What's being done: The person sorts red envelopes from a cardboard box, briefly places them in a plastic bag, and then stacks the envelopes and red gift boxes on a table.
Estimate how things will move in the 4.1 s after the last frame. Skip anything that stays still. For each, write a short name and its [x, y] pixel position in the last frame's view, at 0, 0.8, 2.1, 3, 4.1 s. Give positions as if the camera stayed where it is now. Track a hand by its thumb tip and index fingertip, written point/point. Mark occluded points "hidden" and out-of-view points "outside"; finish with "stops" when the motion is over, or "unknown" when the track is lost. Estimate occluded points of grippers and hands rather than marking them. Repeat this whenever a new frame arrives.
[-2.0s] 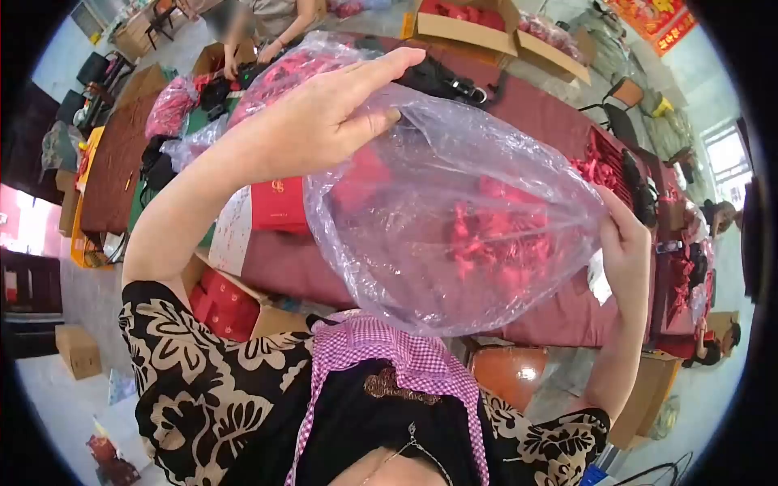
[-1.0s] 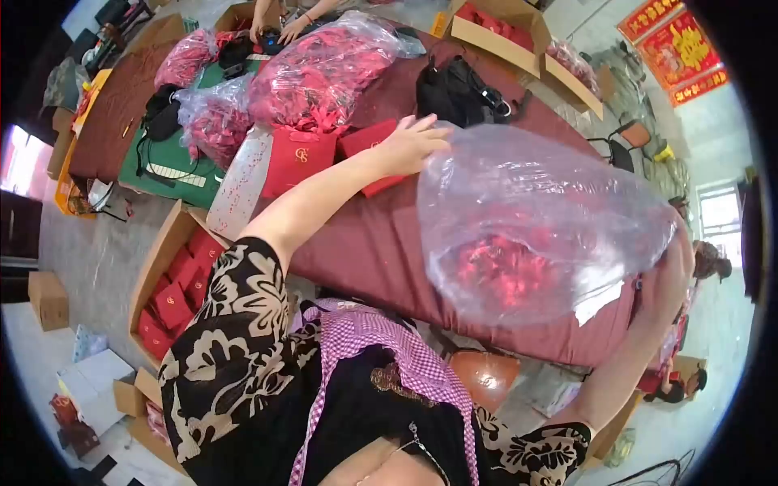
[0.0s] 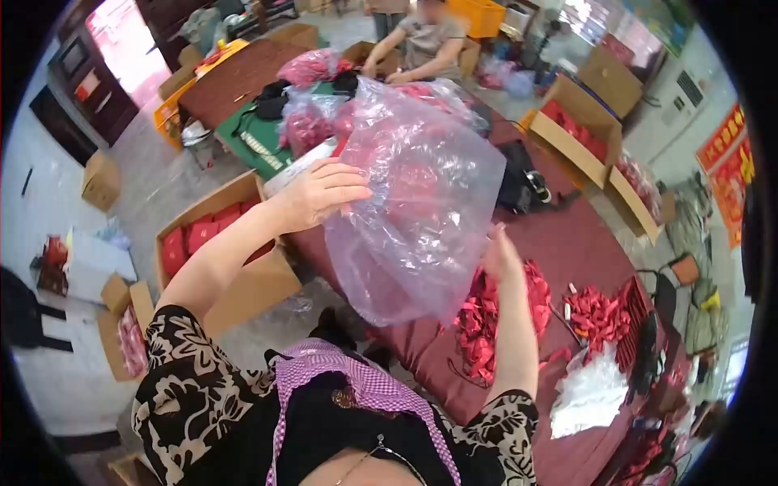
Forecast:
translucent plastic bag: [411, 204] [243, 311] [272, 321] [178, 289] [214, 314]
left hand: [348, 208]/[366, 195] [218, 351]/[229, 353] [242, 374]/[263, 327] [160, 346]/[146, 329] [212, 323]/[221, 311]
right hand: [497, 222]/[475, 228] [274, 269]/[282, 248] [306, 286]/[336, 253] [224, 176]/[236, 172] [230, 346]/[231, 327]

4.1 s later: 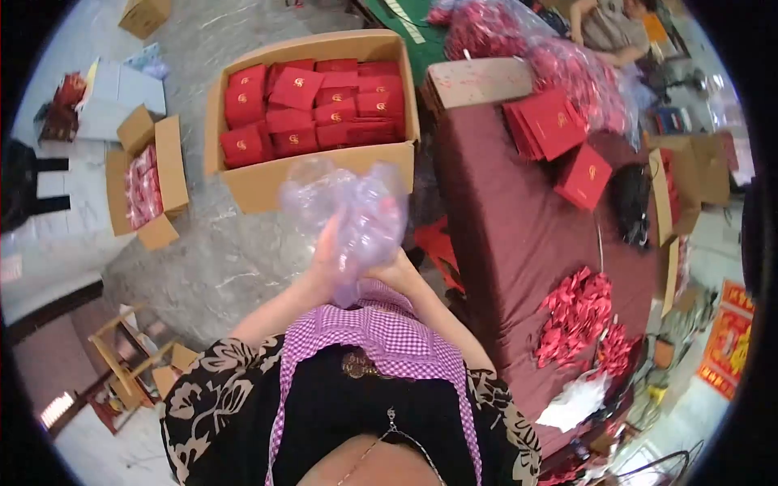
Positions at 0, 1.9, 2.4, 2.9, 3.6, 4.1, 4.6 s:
translucent plastic bag: [350, 219] [365, 240] [343, 196] hidden hidden hidden hidden
left hand: [361, 242]/[371, 223] [362, 241]/[364, 233] [332, 192]/[332, 191] [329, 164]/[326, 159] [335, 273]/[337, 269] [240, 209]/[351, 236] [602, 128]/[611, 133]
right hand: [359, 270]/[360, 238] [367, 243]/[371, 238] [384, 287]/[383, 285] [386, 289]/[386, 287] [356, 287]/[354, 284] [394, 278]/[396, 272] [553, 171]/[553, 171]

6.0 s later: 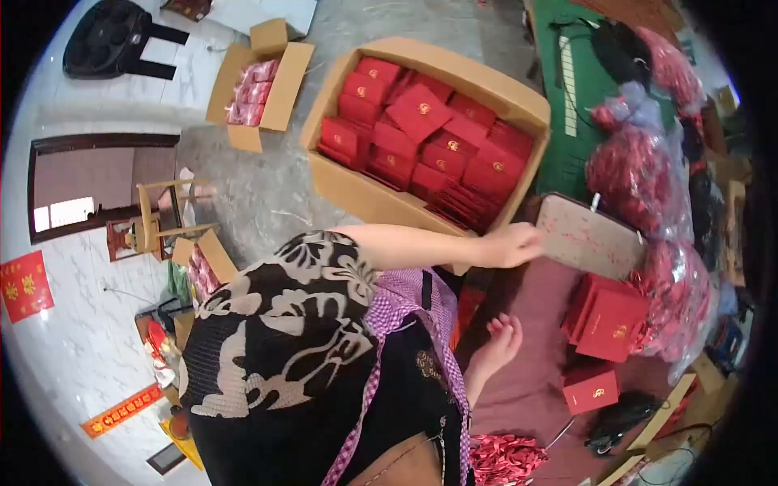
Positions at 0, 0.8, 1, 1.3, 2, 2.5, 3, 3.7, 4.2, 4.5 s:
stack of red envelopes: [343, 141] [346, 137] [347, 141] [342, 145] [338, 149] [334, 154] [336, 154] [333, 153] [332, 150] [335, 146]
left hand: [539, 251]/[539, 240] [336, 136]/[340, 118] [334, 141]/[339, 124] [330, 144]/[335, 126] [331, 146]/[335, 137] [330, 150]/[334, 142] [330, 150]/[338, 136] [333, 152]/[341, 136] [332, 148]/[339, 135] [336, 145]/[342, 136]
right hand: [509, 325]/[512, 317] [361, 147]/[367, 134] [360, 151]/[367, 138] [357, 154]/[361, 141] [369, 149]/[371, 139] [364, 150]/[369, 139] [361, 156]/[364, 141] [363, 147]/[370, 138] [363, 147]/[366, 137] [358, 145]/[360, 139]

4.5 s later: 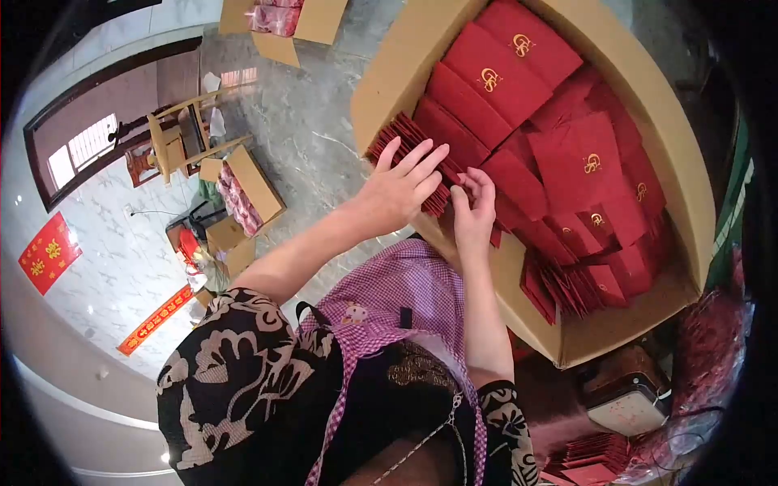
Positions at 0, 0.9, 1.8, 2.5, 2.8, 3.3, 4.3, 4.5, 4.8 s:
stack of red envelopes: [416, 163] [409, 179] [397, 191] [378, 210] [369, 206] [376, 205] [377, 204] [378, 203] [385, 213]
left hand: [420, 196]/[434, 177] [411, 204]/[416, 198] [395, 220]/[408, 208] [385, 247]/[391, 234] [377, 242]/[383, 229] [381, 238]/[386, 227] [375, 234]/[386, 218] [381, 236]/[392, 217] [382, 248]/[392, 225]
right hand: [460, 188]/[465, 173] [473, 162]/[485, 161] [550, 225]/[565, 212] [403, 126]/[408, 127] [452, 105]/[456, 99] [522, 127]/[532, 122] [506, 125]/[519, 116] [494, 185]/[507, 171] [434, 242]/[437, 239]

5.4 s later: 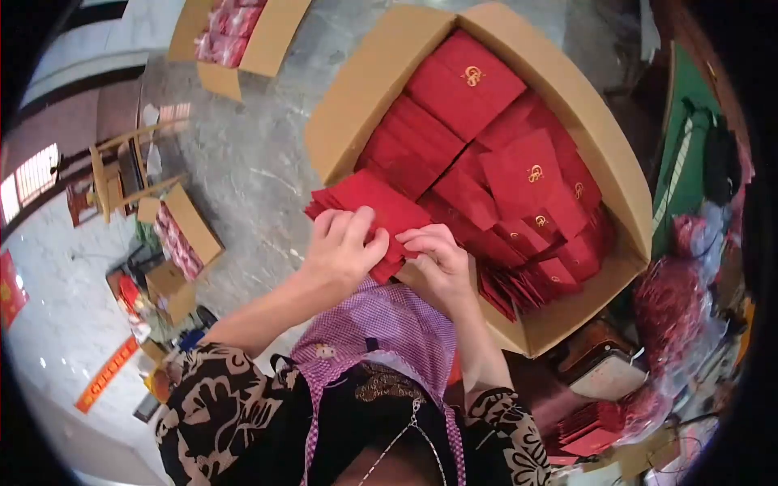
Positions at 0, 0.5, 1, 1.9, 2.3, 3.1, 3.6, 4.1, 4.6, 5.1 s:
stack of red envelopes: [371, 219] [393, 225] [398, 220] [397, 217] [409, 225] [405, 234] [405, 234] [408, 231] [471, 359] outside
left hand: [369, 256]/[380, 234] [370, 250]/[388, 234] [370, 245]/[391, 227] [377, 242]/[397, 225] [381, 249]/[400, 232] [393, 264]/[407, 246] [376, 263]/[395, 245] [370, 255]/[393, 239] [429, 359]/[469, 361] outside
right hand: [415, 258]/[412, 244] [503, 94]/[511, 91] [482, 113]/[497, 112] [466, 115]/[482, 108] [509, 130]/[517, 124] [462, 250]/[463, 244] [513, 120]/[522, 122] [501, 122]/[515, 121] [456, 395]/[492, 361] outside

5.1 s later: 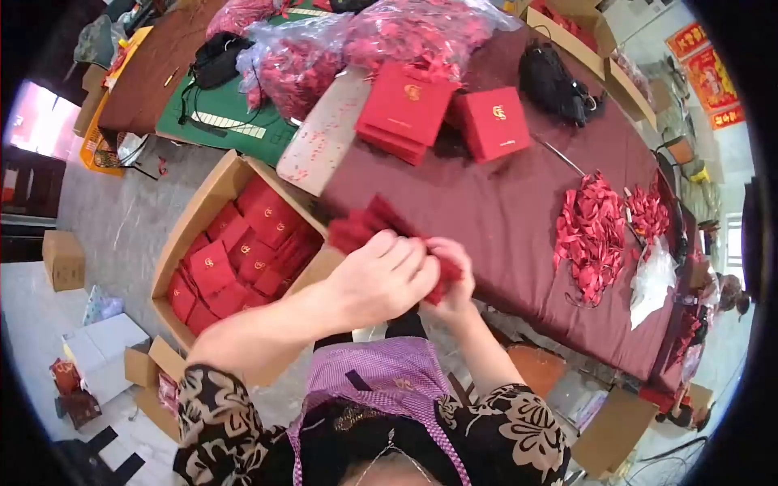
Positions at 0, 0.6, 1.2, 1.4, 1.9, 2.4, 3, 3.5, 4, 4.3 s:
stack of red envelopes: [389, 243] [492, 198] [491, 196] [489, 198] [496, 219] [466, 238] [546, 220] [530, 217] [478, 212] [473, 203]
left hand: [410, 284]/[420, 260] [476, 228]/[458, 168] [475, 223]/[468, 168] [475, 223]/[468, 168] [477, 206]/[477, 195] [482, 240]/[484, 277] [463, 184]/[465, 192] [452, 157]/[419, 127] [471, 233]/[460, 189] [463, 216]/[447, 182]
right hand: [409, 283]/[433, 253] [501, 227]/[521, 203] [492, 229]/[500, 211] [485, 224]/[492, 209] [484, 269]/[518, 234] [526, 261]/[494, 215] [579, 234]/[572, 214] [551, 218]/[548, 200] [491, 228]/[503, 200] [486, 212]/[497, 192]

